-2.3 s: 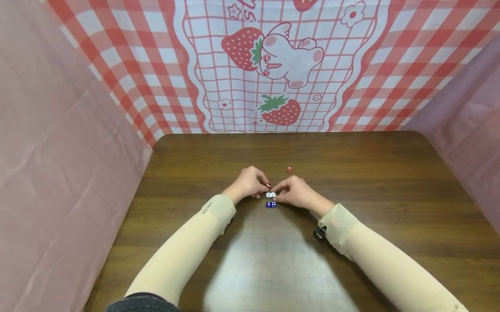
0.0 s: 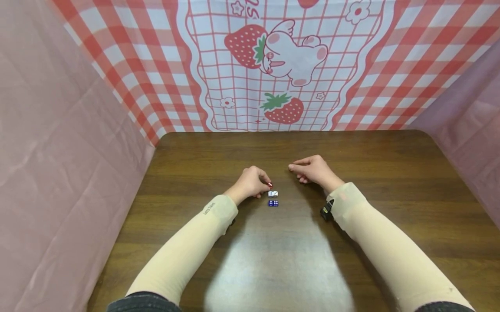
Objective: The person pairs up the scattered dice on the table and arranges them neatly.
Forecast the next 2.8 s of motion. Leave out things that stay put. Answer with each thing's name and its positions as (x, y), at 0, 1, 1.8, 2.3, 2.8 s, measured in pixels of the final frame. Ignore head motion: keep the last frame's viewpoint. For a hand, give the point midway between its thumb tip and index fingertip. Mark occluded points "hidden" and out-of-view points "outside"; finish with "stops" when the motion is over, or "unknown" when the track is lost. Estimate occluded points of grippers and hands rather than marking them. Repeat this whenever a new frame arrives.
red die: hidden (291, 169) (283, 176) (279, 181) (276, 184)
right hand: (294, 166) (293, 170) (286, 178) (281, 183) (278, 185)

